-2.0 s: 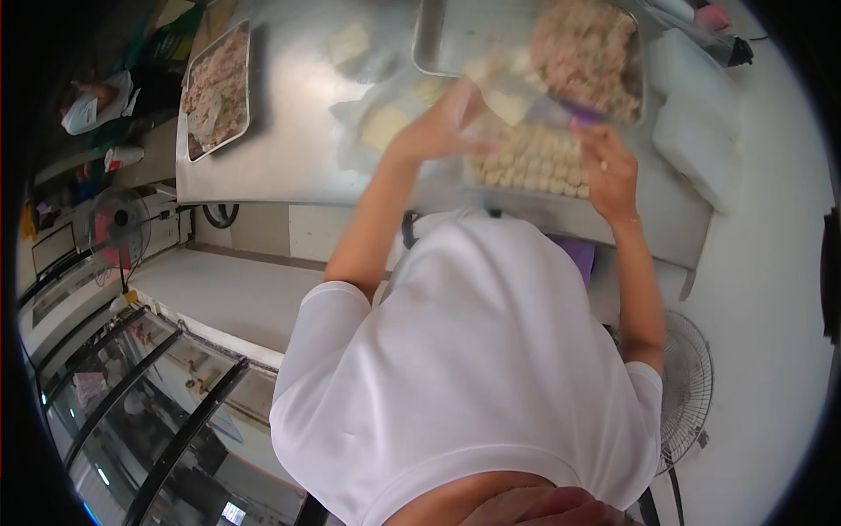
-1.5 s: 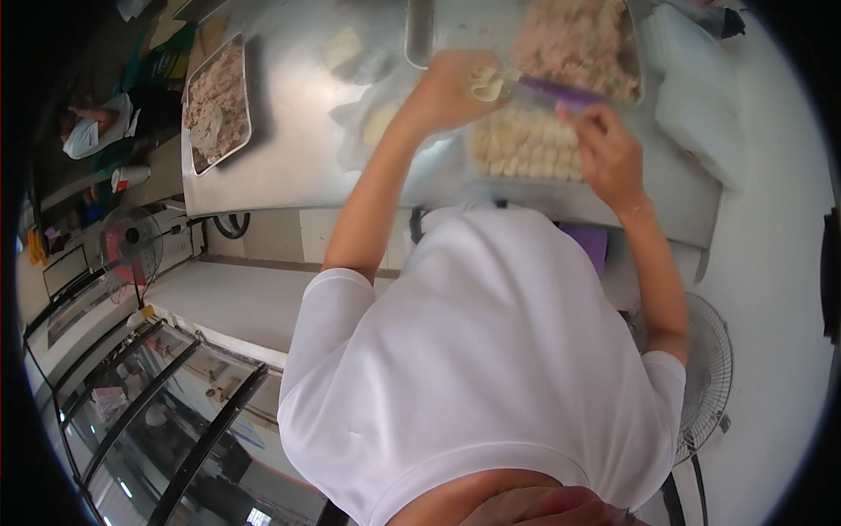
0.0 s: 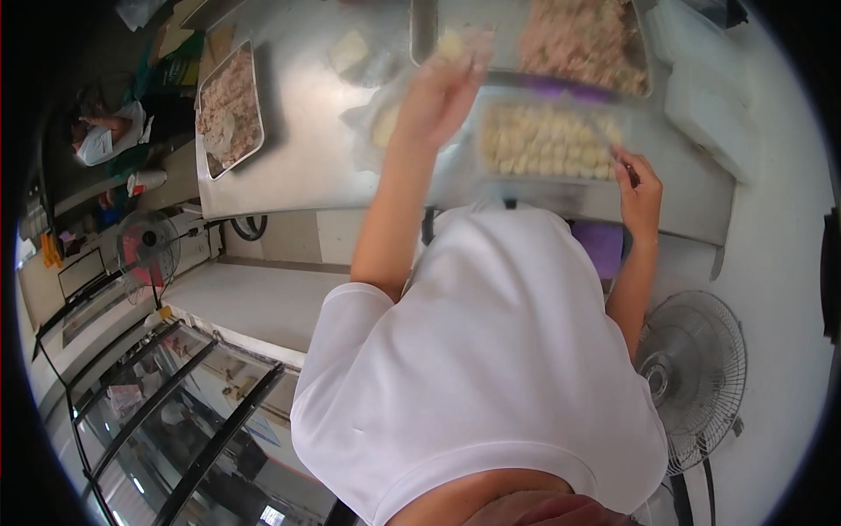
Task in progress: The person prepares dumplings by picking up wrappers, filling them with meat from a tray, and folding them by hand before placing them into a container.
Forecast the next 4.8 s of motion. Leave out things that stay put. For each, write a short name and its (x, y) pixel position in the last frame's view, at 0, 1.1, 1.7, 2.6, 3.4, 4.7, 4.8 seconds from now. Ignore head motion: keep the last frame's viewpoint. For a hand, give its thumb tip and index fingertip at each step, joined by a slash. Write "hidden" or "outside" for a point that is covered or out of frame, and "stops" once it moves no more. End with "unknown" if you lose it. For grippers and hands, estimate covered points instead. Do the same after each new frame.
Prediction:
metal spreading knife: (602, 137) (612, 143) (612, 139) (612, 134) (590, 118) (601, 70) (593, 68)
yellow dumpling wrapper: (453, 47) (501, 115) (501, 122) hidden hidden hidden hidden
yellow dumpling wrapper: (388, 126) (388, 126) (388, 126) (407, 127) (400, 125) (347, 123) (356, 115)
left hand: (466, 51)/(474, 30) (509, 124)/(506, 103) (503, 131)/(506, 114) (417, 129)/(405, 126) (401, 120)/(400, 122) (332, 119)/(338, 110) (359, 107)/(358, 101)

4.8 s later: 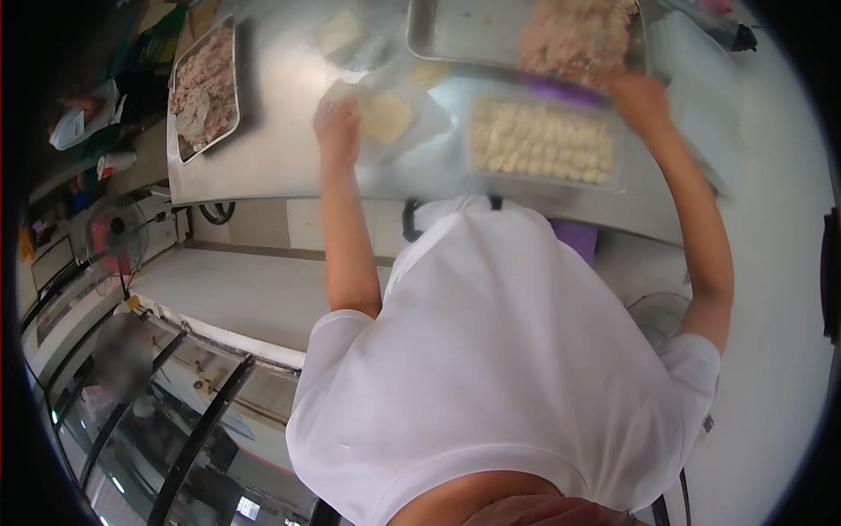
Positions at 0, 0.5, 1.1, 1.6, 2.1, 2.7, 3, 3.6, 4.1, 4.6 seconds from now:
metal spreading knife: (598, 76) (570, 68) (557, 70) (571, 72) (603, 78) (574, 74) (592, 72) (557, 90) (573, 101) (641, 112)
yellow dumpling wrapper: (342, 100) (426, 93) (493, 57) (488, 47) (504, 53) (509, 49) (498, 50) (520, 77) (532, 80) (482, 57)
left hand: (347, 92)/(346, 85) (409, 88)/(412, 77) (462, 36)/(489, 29) (464, 35)/(484, 20) (469, 30)/(498, 25) (480, 35)/(496, 20) (464, 36)/(492, 22) (488, 36)/(518, 33) (544, 98)/(545, 68) (480, 36)/(500, 45)
right hand: (620, 82)/(606, 73) (595, 68)/(583, 60) (597, 100)/(590, 82) (580, 99)/(573, 80) (631, 103)/(625, 86) (584, 103)/(579, 88) (611, 102)/(611, 89) (594, 118)/(592, 100) (603, 130)/(600, 110) (668, 153)/(669, 136)

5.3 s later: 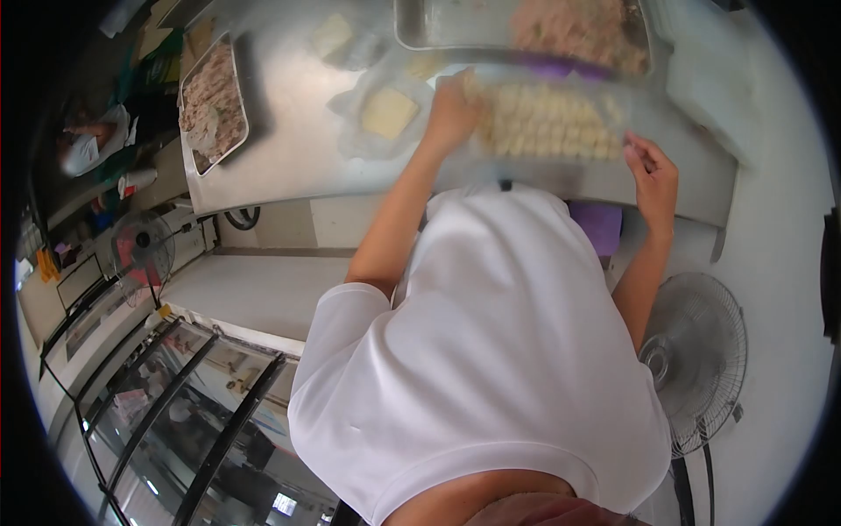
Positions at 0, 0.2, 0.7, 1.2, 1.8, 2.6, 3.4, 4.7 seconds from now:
metal spreading knife: (615, 121) (613, 122) (609, 124) (523, 89) (552, 87) (635, 125) (619, 100) (570, 46)
yellow dumpling wrapper: (473, 89) (482, 98) (484, 105) (485, 103) (491, 102) hidden hidden hidden
yellow dumpling wrapper: (388, 113) (388, 113) (388, 113) (388, 113) (388, 113) (388, 113) (393, 107) (435, 81)
left hand: (473, 95)/(467, 69) (498, 106)/(479, 77) (498, 113)/(481, 99) (485, 116)/(487, 101) (491, 118)/(497, 103) (516, 134)/(524, 103) (405, 107)/(395, 107) (417, 72)/(429, 63)
right hand: (627, 144)/(626, 128) (627, 148)/(627, 133) (626, 149)/(626, 135) (558, 74)/(551, 74) (592, 85)/(590, 80) (658, 140)/(653, 126) (645, 132)/(642, 115) (592, 44)/(583, 39)

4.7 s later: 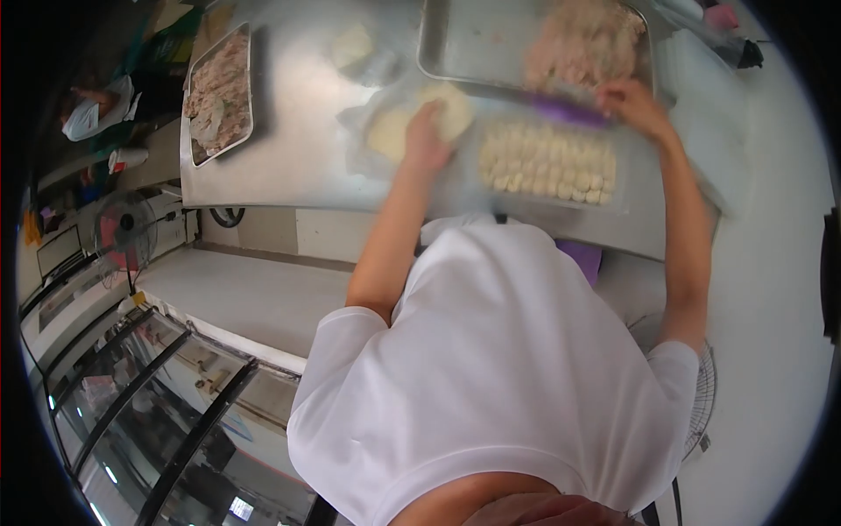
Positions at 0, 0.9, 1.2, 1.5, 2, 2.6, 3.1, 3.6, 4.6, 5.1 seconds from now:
metal spreading knife: (581, 95) (557, 128) (579, 87) (559, 82) (536, 62) (546, 83) (587, 88) (543, 88) (614, 107) (596, 160)
yellow dumpling wrapper: (447, 110) (488, 97) (474, 102) (430, 108) (474, 77) (501, 48) (484, 57) (519, 67) (494, 79) (426, 81)
left hand: (432, 100)/(444, 93) (470, 76)/(492, 72) (449, 90)/(467, 83) (411, 104)/(423, 94) (454, 67)/(470, 60) (475, 42)/(498, 31) (463, 50)/(476, 34) (489, 48)/(514, 38) (509, 82)/(511, 84) (385, 53)/(412, 79)
right hand: (602, 96)/(594, 90) (599, 149)/(583, 131) (600, 94)/(594, 89) (590, 84)/(584, 84) (573, 81)/(559, 67) (564, 107)/(558, 83) (616, 115)/(613, 98) (579, 119)/(573, 99) (652, 149)/(647, 125) (614, 181)/(613, 162)

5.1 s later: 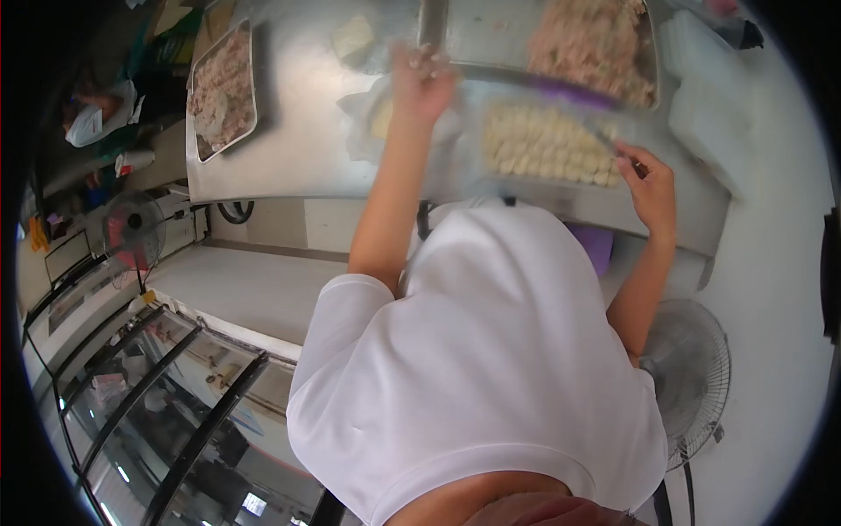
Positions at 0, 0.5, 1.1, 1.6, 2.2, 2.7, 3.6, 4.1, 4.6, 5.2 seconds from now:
metal spreading knife: (602, 137) (530, 130) (548, 122) (659, 169) (663, 181) (657, 157) (619, 121) (614, 82) (598, 80) (578, 77)
yellow dumpling wrapper: (426, 63) (474, 115) (494, 125) hidden hidden hidden hidden hidden hidden hidden
yellow dumpling wrapper: (384, 121) (384, 121) (384, 121) (384, 121) (384, 121) (390, 119) (373, 109) (380, 102) (457, 86) (518, 54)
left hand: (383, 38)/(411, 61) (469, 116)/(466, 95) (491, 135)/(492, 124) (527, 163)/(532, 121) (602, 173)/(616, 146) (419, 111)/(413, 104) (352, 104)/(358, 103) (376, 91)/(374, 84) (434, 73)/(447, 66) (492, 35)/(516, 33)
right hand: (621, 157)/(619, 139) (565, 135)/(560, 131) (589, 127)/(585, 120) (674, 186)/(672, 172) (667, 207)/(670, 194) (659, 183)/(663, 167) (622, 141)/(617, 127) (634, 87)/(627, 85) (622, 82)/(613, 76) (615, 114)/(609, 93)

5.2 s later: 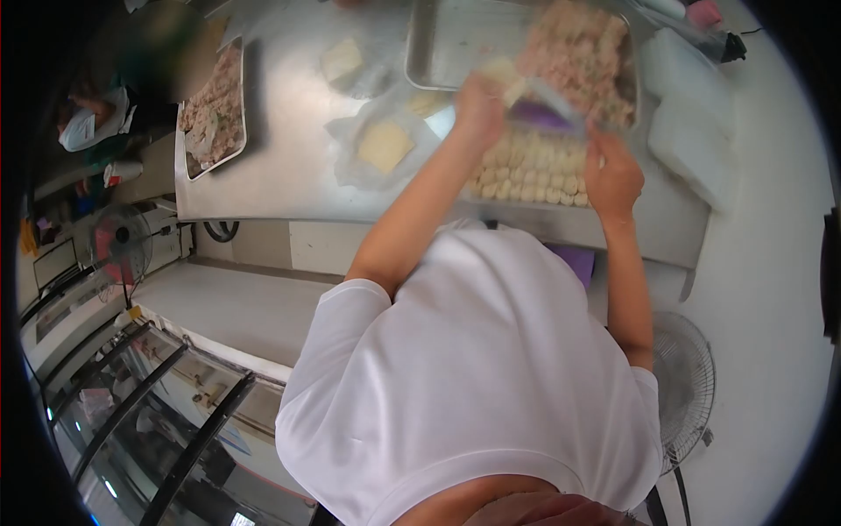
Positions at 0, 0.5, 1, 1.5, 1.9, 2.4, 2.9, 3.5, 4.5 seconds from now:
metal spreading knife: (560, 105) (582, 103) (536, 115) (549, 127) (569, 140) (582, 126) (639, 188) (650, 213) (652, 191)
yellow dumpling wrapper: (502, 82) (493, 83) (516, 90) (514, 96) (513, 113) (459, 74) (517, 79) (603, 156) hidden
left hand: (478, 64)/(501, 61) (476, 73)/(485, 57) (488, 71)/(509, 70) (512, 135)/(514, 86) (518, 125)/(515, 110) (414, 37)/(446, 70) (528, 86)/(528, 82) (598, 167)/(606, 153) (504, 126)/(513, 119)
right hand: (595, 140)/(589, 120) (605, 134)/(600, 119) (570, 144)/(565, 128) (584, 154)/(581, 133) (604, 158)/(599, 138) (597, 150)/(599, 139) (643, 213)/(648, 203) (646, 240)/(653, 232) (645, 214)/(652, 205)

